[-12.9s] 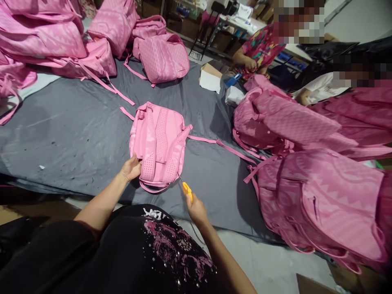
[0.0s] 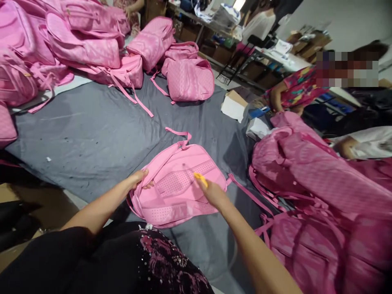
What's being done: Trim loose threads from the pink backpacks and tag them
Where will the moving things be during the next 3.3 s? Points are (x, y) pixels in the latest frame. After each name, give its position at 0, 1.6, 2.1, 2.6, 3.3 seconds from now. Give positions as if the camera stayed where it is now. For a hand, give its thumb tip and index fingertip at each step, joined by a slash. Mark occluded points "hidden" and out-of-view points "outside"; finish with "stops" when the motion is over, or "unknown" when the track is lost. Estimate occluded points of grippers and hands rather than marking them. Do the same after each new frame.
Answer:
yellow-handled tool with metal tip: (200, 180) (221, 216) (173, 209) (171, 216) (168, 228)
pink backpack: hidden (180, 170) (186, 159) (189, 155) (190, 151)
right hand: (233, 181)/(236, 188) (267, 239)/(266, 241) (209, 242)/(213, 249) unknown

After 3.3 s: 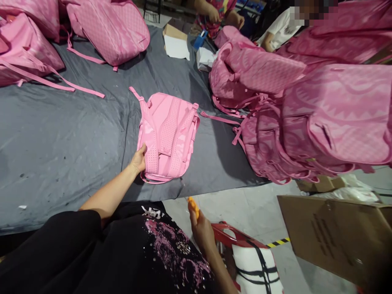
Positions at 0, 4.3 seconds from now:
yellow-handled tool with metal tip: (194, 206) (187, 183)
pink backpack: (168, 136) (162, 153)
left hand: (187, 142)/(197, 143) (203, 141)/(196, 149)
right hand: (232, 205)/(231, 207) (228, 173)/(220, 186)

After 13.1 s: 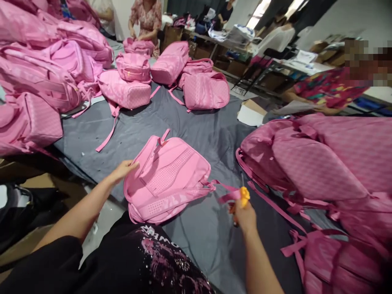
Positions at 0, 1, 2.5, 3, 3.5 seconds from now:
yellow-handled tool with metal tip: hidden (185, 177) (198, 233) (200, 220) (173, 203)
pink backpack: (167, 180) (172, 188) (171, 183) (173, 173) (174, 162)
left hand: (182, 163)/(180, 169) (183, 156)/(192, 167) (206, 187)/(208, 187) (216, 194)/(214, 187) (182, 173)/(184, 175)

